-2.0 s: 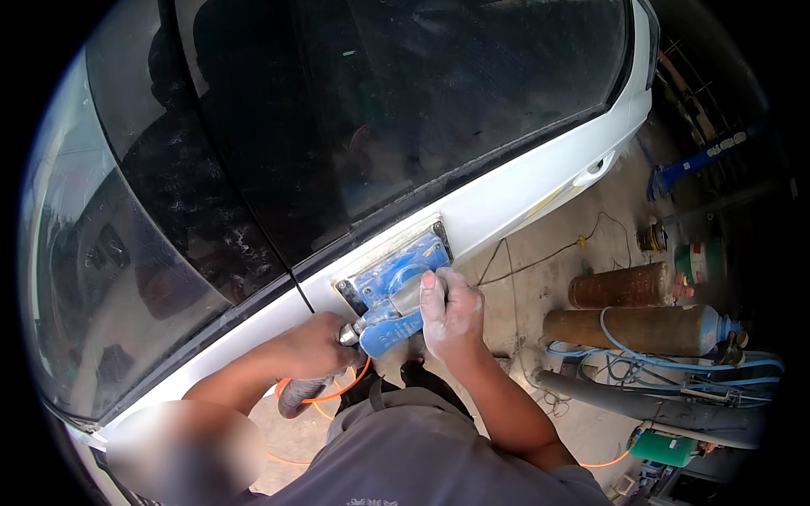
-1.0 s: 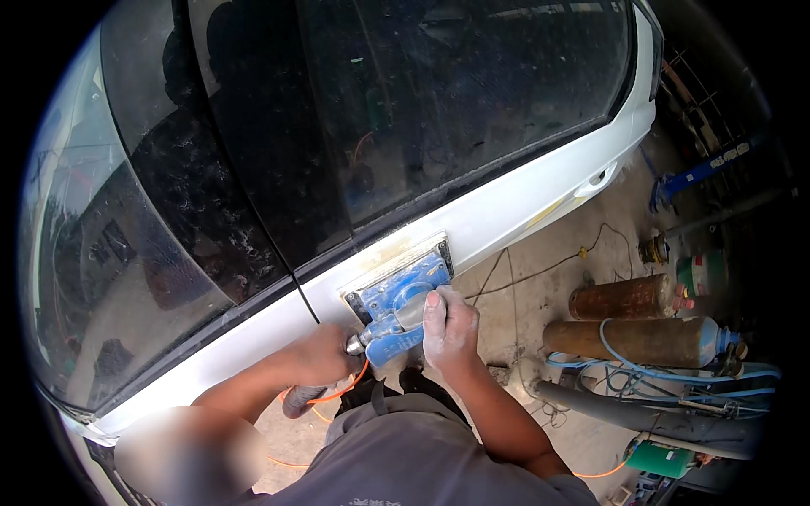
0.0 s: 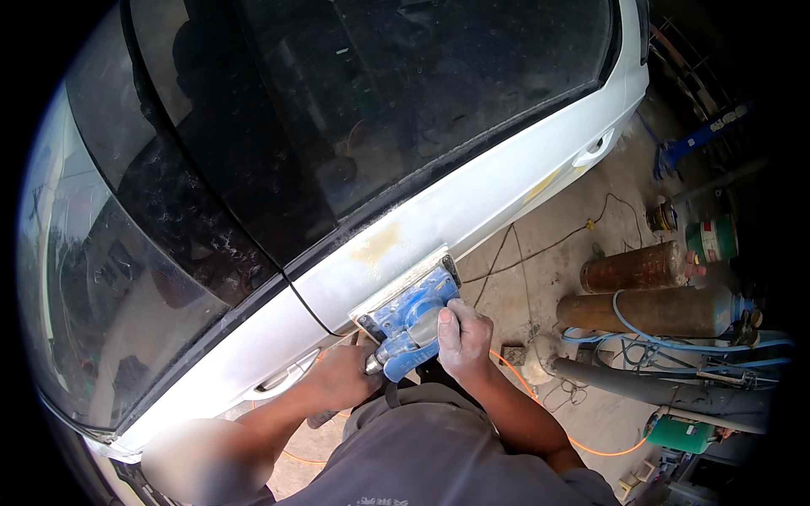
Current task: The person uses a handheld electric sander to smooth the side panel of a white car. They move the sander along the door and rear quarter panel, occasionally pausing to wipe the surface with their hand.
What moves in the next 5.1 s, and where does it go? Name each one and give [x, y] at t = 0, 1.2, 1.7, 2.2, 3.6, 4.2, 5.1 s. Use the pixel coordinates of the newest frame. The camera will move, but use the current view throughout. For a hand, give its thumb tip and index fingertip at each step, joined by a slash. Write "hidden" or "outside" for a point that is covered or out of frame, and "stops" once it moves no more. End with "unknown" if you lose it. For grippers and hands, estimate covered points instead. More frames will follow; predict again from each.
blue handheld sander: [410, 319] [383, 280] [382, 283] [384, 273] [384, 278] [398, 266] [383, 275]
left hand: [376, 375]/[373, 364] [345, 359]/[348, 349] [342, 359]/[344, 349] [340, 356]/[345, 342] [344, 359]/[349, 335] [356, 344]/[361, 334] [343, 357]/[346, 347]
right hand: [437, 306]/[449, 324] [398, 274]/[414, 287] [396, 277]/[413, 291] [397, 268]/[414, 284] [399, 264]/[418, 282] [416, 257]/[431, 279] [398, 269]/[417, 286]

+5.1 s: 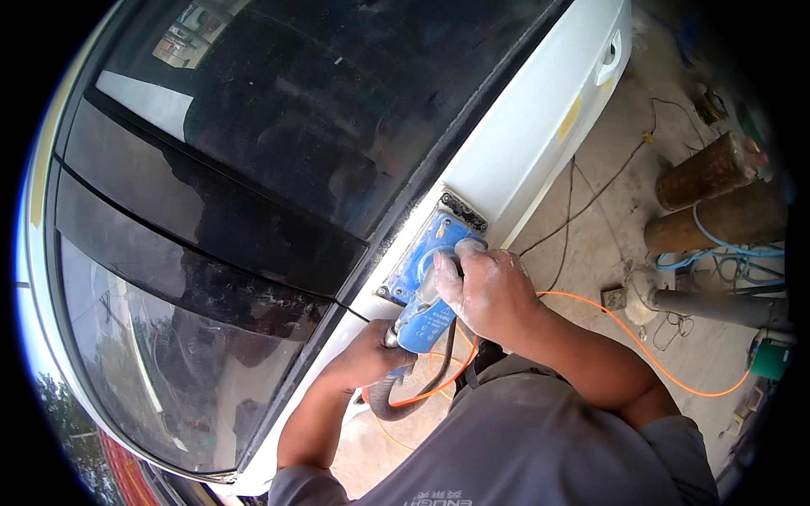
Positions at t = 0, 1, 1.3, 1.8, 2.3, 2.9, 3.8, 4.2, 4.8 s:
blue handheld sander: [430, 272] [434, 273] [440, 268] [446, 258] [439, 281] [434, 283] [435, 265] [440, 261] [440, 271]
left hand: [416, 359]/[419, 348] [418, 355]/[420, 350] [422, 345]/[424, 341] [426, 347]/[428, 342] [419, 364]/[421, 351] [415, 360]/[416, 349] [422, 350]/[424, 344] stops
right hand: [438, 265]/[465, 273] [448, 258]/[472, 270] [450, 254]/[479, 267] [455, 247]/[483, 263] [447, 270]/[472, 282] [445, 266]/[469, 280] [447, 242]/[474, 260] [460, 242]/[481, 261] [452, 246]/[478, 268]

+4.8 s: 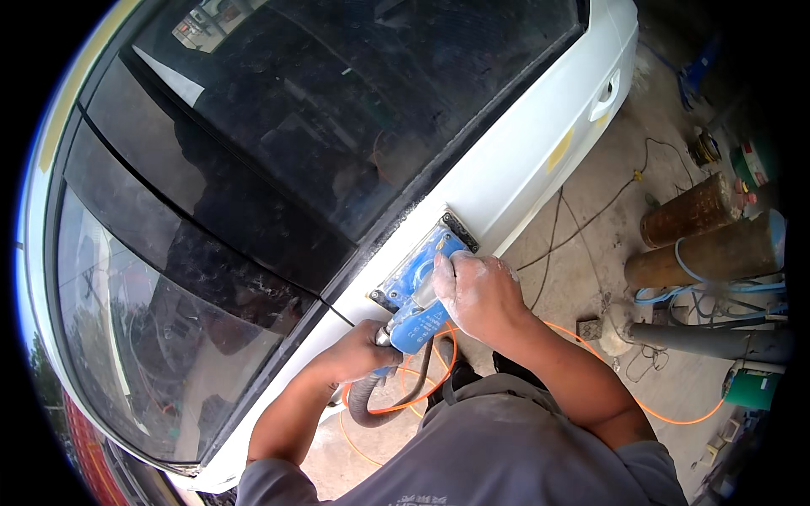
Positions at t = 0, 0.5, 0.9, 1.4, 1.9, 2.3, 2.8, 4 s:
blue handheld sander: [423, 281] [420, 280] [417, 283] [424, 306] [420, 299] [432, 301] [544, 311] [645, 340]
left hand: [400, 353]/[401, 347] [397, 364]/[399, 351] [394, 363]/[396, 353] [403, 376]/[404, 361] [398, 370]/[400, 358] [408, 366]/[406, 362] [490, 375]/[471, 336] [409, 291]/[375, 247]
right hand: [437, 258]/[459, 281] [437, 267]/[457, 289] [431, 265]/[453, 287] [443, 290]/[459, 308] [439, 281]/[457, 300] [448, 289]/[464, 296] [546, 316]/[559, 309] [652, 339]/[648, 333]

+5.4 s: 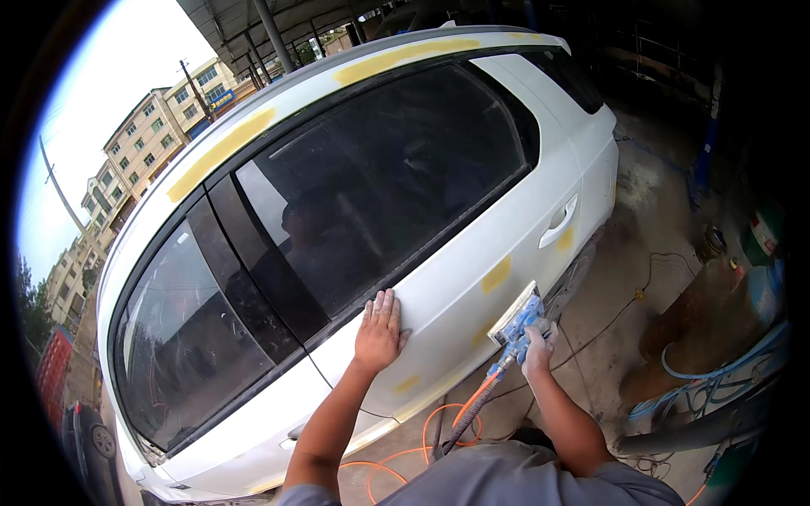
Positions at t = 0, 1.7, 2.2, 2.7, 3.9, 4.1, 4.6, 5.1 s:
blue handheld sander: [523, 324] [495, 285] [515, 279] [523, 273] [489, 296] [513, 276] [505, 289] [513, 283]
left hand: [409, 330]/[395, 297] [434, 264]/[443, 241] stops
right hand: [528, 327]/[547, 318] [490, 301]/[513, 281] [511, 285]/[534, 266] [525, 288]/[537, 263] [486, 297]/[516, 292] [513, 273]/[537, 277] [512, 281]/[519, 290] [526, 273]/[525, 283]

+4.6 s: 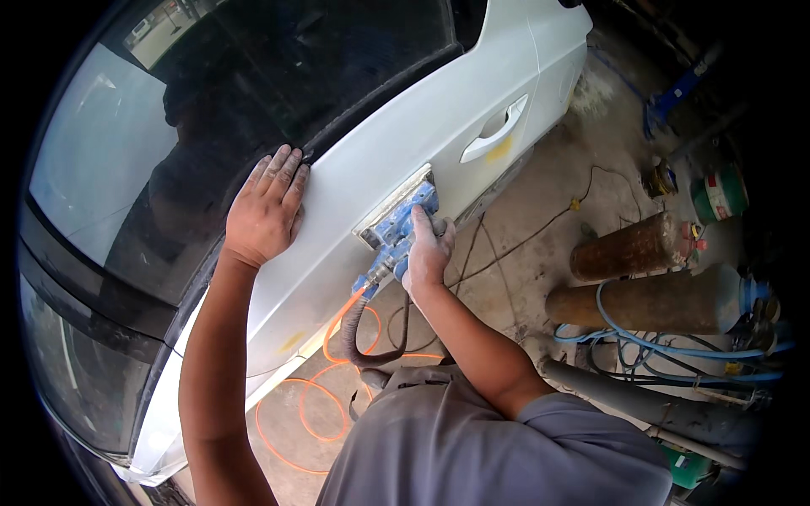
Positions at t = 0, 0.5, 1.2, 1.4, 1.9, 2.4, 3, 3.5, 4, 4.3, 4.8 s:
blue handheld sander: [402, 220] [415, 212] [411, 213] [422, 215] [395, 233] [375, 232] [374, 222] [387, 235] [382, 231] [383, 236] [366, 256]
left hand: [292, 203]/[303, 167] [293, 202]/[304, 166] [297, 200]/[302, 167] [300, 198]/[303, 166] [293, 204]/[301, 167] [287, 205]/[296, 170] [284, 205]/[290, 173] [292, 207]/[297, 173] [300, 206]/[304, 172] [364, 299]/[349, 274] [368, 314]/[344, 291]
right hand: [412, 213]/[424, 219] [434, 200]/[432, 211] [433, 200]/[429, 204] [439, 199]/[430, 200] [417, 222]/[419, 229] [389, 235]/[401, 238] [381, 227]/[402, 230] [389, 231]/[405, 234] [389, 231]/[408, 232] [389, 231]/[410, 234] [379, 252]/[395, 254]

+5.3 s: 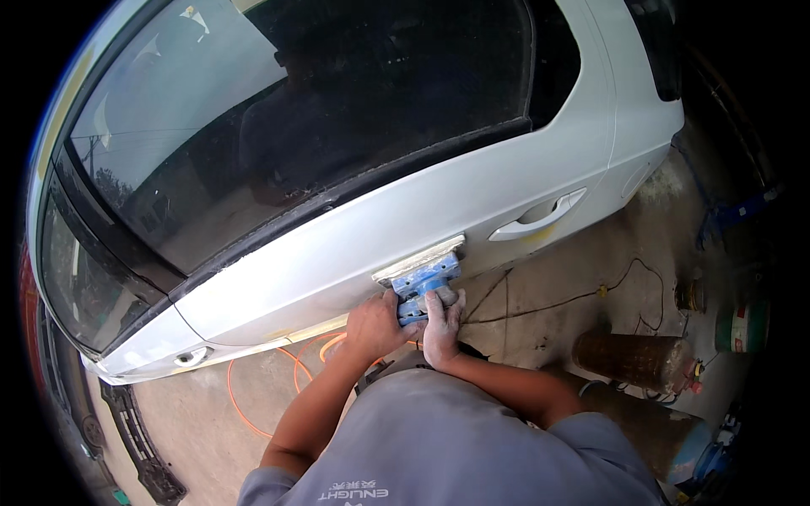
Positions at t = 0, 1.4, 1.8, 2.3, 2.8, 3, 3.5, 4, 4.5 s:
blue handheld sander: [423, 281] [430, 273] [406, 282] [399, 280] [404, 288] [398, 283] [403, 279] [407, 283] [422, 280]
left hand: [417, 326]/[390, 308] [422, 318]/[391, 308] [403, 326]/[368, 318] [398, 326]/[361, 316] [400, 330]/[367, 318] [397, 331]/[363, 318] [402, 326]/[367, 315] [402, 327]/[370, 315] [420, 323]/[389, 308]
right hand: [430, 292]/[450, 287] [440, 307]/[455, 268] [417, 314]/[434, 277] [410, 315]/[426, 276] [410, 318]/[428, 282] [408, 318]/[424, 281] [409, 314]/[429, 277] [408, 313]/[429, 277] [423, 309]/[441, 275]

